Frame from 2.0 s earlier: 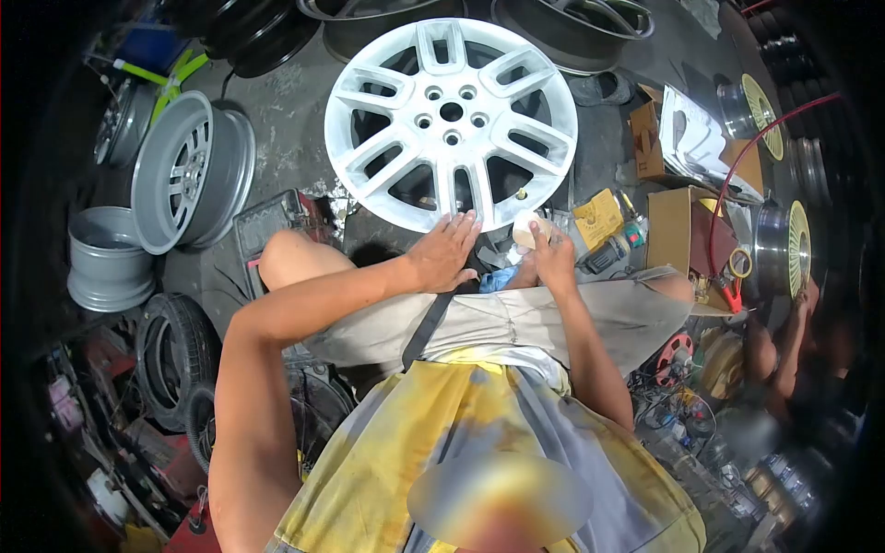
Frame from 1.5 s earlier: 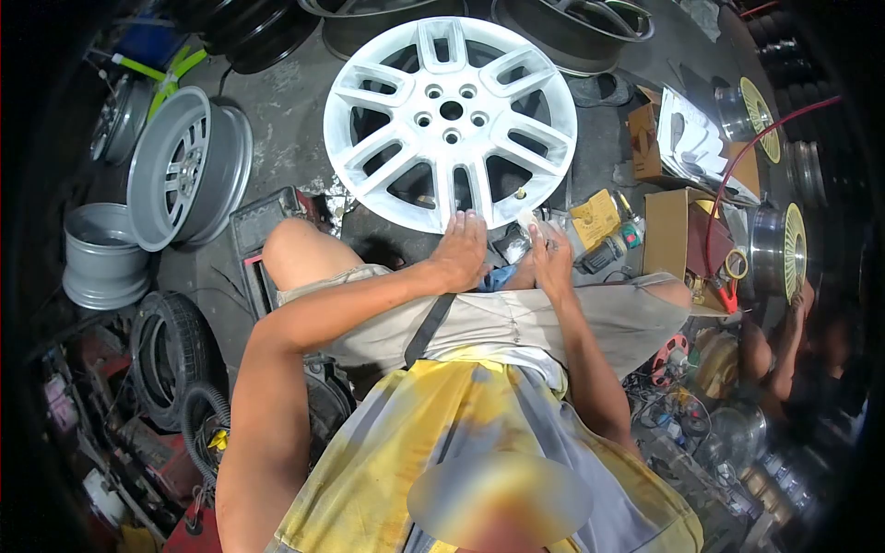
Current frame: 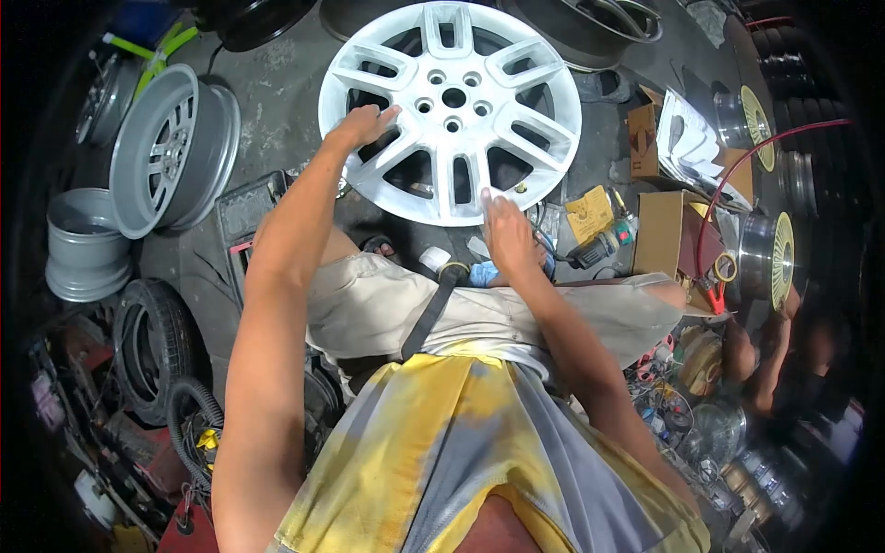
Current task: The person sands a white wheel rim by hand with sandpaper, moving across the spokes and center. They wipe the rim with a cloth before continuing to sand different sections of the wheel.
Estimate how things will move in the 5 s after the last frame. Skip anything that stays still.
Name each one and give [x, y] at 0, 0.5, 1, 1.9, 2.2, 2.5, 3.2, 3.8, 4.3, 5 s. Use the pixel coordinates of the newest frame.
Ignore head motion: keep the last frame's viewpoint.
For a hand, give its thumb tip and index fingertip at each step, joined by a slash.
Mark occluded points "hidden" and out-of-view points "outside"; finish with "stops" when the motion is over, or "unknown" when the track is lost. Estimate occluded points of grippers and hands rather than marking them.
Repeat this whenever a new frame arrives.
small worn pale sandpaper piece: [491, 195] [493, 216] [494, 183] [487, 147] [470, 142] [455, 142] [454, 215] [457, 207] [457, 162] [469, 196]
left hand: [398, 109]/[374, 121] [393, 91]/[372, 118] stops
right hand: [489, 217]/[488, 190] [495, 240]/[490, 210] [493, 204]/[495, 178] [494, 159]/[479, 142] [474, 152]/[467, 140] [463, 153]/[454, 141] [459, 239]/[447, 211] [454, 217]/[454, 201] [455, 166]/[458, 173] [468, 211]/[472, 214]

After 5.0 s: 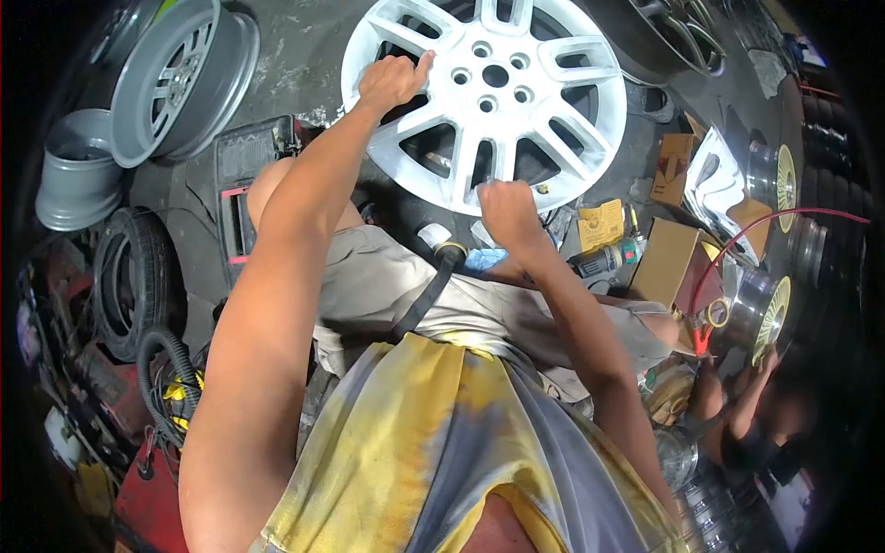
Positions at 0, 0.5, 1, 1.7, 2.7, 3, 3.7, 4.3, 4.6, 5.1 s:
small worn pale sandpaper piece: [488, 185] [471, 199] [488, 230] [524, 162] [582, 229] [541, 211] [527, 181] [586, 183] [567, 192] [571, 192]
left hand: [433, 56]/[406, 83] [432, 54]/[405, 82] [432, 56]/[404, 81] [433, 54]/[402, 77] [434, 57]/[408, 77] [449, 60]/[412, 74] [450, 60]/[417, 79] [446, 66]/[418, 77] [530, 149]/[520, 127] [546, 184]/[545, 169]
right hand: [484, 201]/[487, 205] [467, 218]/[466, 213] [489, 249]/[490, 245] [516, 169]/[516, 173] [573, 239]/[575, 223] [538, 231]/[537, 207] [530, 192]/[536, 201] [585, 199]/[586, 195] [562, 203]/[564, 184] [568, 207]/[563, 192]

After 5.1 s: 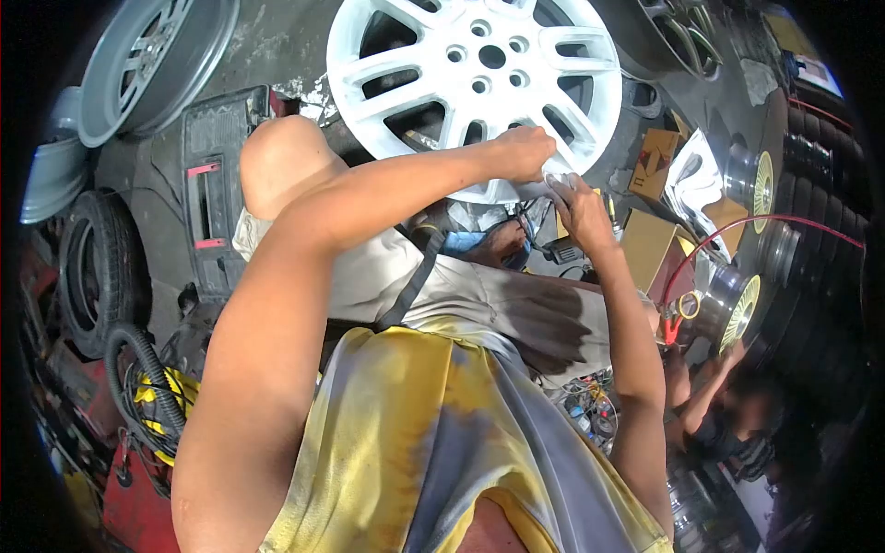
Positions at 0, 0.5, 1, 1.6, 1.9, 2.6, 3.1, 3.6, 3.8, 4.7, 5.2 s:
small worn pale sandpaper piece: [560, 181] [541, 176] [575, 172] [542, 174] [558, 176] [541, 157] hidden hidden hidden hidden hidden
yellow-backed sandpaper sheet: hidden hidden hidden hidden hidden hidden hidden hidden [492, 213] [614, 205] [615, 224]
left hand: [535, 171]/[534, 156] [534, 172]/[528, 157] [535, 173]/[530, 157] [542, 113]/[542, 107] outside outside unknown
right hand: [556, 197]/[551, 181] [549, 192]/[546, 182] [579, 189]/[578, 181] [550, 188]/[548, 175] [562, 182]/[556, 174] [537, 165]/[538, 167] unknown

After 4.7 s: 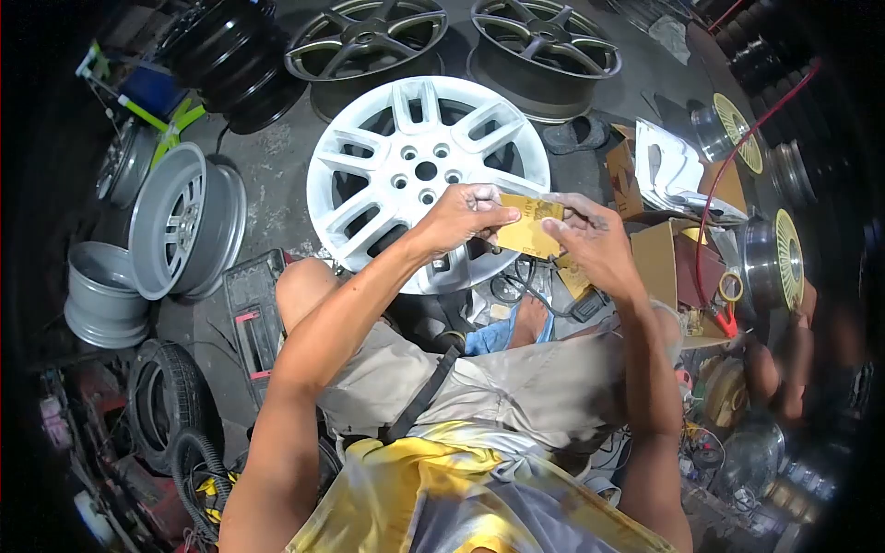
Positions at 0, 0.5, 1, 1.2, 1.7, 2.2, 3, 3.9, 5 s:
yellow-backed sandpaper sheet: [530, 225] [528, 238] [525, 242] [528, 234] [517, 238] [517, 232] [514, 217] [523, 233] [494, 246]
left hand: [516, 215]/[513, 213] [518, 209]/[521, 215] [523, 219]/[524, 213] [526, 211]/[523, 218] [522, 218]/[516, 223] [520, 213]/[518, 219] [509, 209]/[508, 215] [494, 245]/[486, 237] [489, 238]/[490, 230]
right hand: [544, 224]/[547, 200] [545, 224]/[538, 213] [542, 220]/[539, 214] [548, 217]/[545, 207] [542, 222]/[538, 214] [535, 223]/[532, 213] [525, 216]/[522, 205] [526, 235]/[526, 225] [499, 250]/[495, 243]

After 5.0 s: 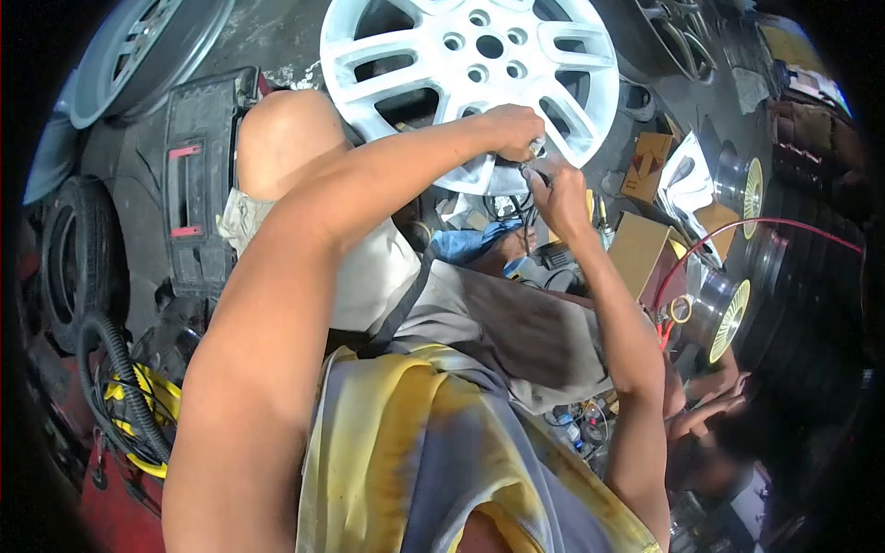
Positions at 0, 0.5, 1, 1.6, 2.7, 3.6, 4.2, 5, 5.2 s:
yellow-backed sandpaper sheet: [534, 169] [539, 164] [533, 168] [548, 171] [461, 204] [468, 236] [593, 175] [602, 128] [604, 135]
left hand: [526, 154]/[528, 145] [527, 163]/[525, 148] [526, 163]/[528, 152] [529, 166]/[528, 153] [497, 174]/[467, 152] [477, 232]/[463, 218] [500, 149]/[492, 128] [446, 32]/[397, 35] [444, 33]/[395, 37]
right hand: [538, 176]/[536, 165] [549, 184]/[536, 167] [533, 182]/[535, 173] [546, 179]/[549, 173] [465, 217]/[473, 204] [473, 199]/[448, 221] [605, 174]/[603, 169] [607, 130]/[604, 126] [610, 140]/[605, 136]

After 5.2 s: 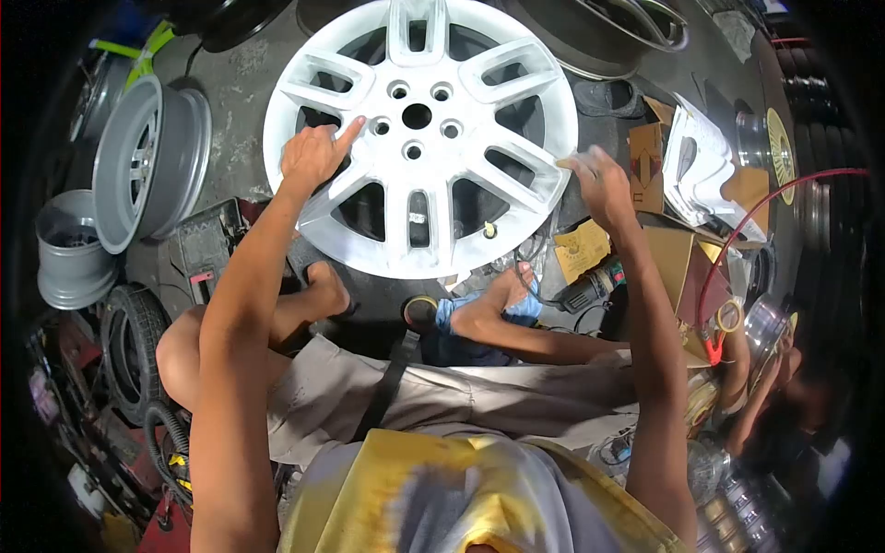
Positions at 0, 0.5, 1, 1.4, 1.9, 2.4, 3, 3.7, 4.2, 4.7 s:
yellow-backed sandpaper sheet: [568, 163] [554, 165] [473, 129] [459, 94] [448, 85] [442, 73] [394, 71] [385, 57] [386, 47] [373, 69]
left hand: [362, 124]/[332, 139] [364, 106]/[335, 150] [358, 106]/[336, 144] [356, 105]/[336, 144] [356, 109]/[336, 144] [357, 108]/[337, 144] [353, 105]/[337, 148] [354, 105]/[337, 148] [351, 106]/[334, 149] [347, 103]/[338, 147]
right hand: [575, 167]/[572, 163] [556, 174]/[556, 160] [476, 142]/[467, 129] [464, 103]/[457, 94] [455, 92]/[450, 81] [440, 85]/[436, 76] [399, 87]/[389, 71] [395, 72]/[387, 61] [391, 63]/[387, 52] [375, 91]/[369, 78]

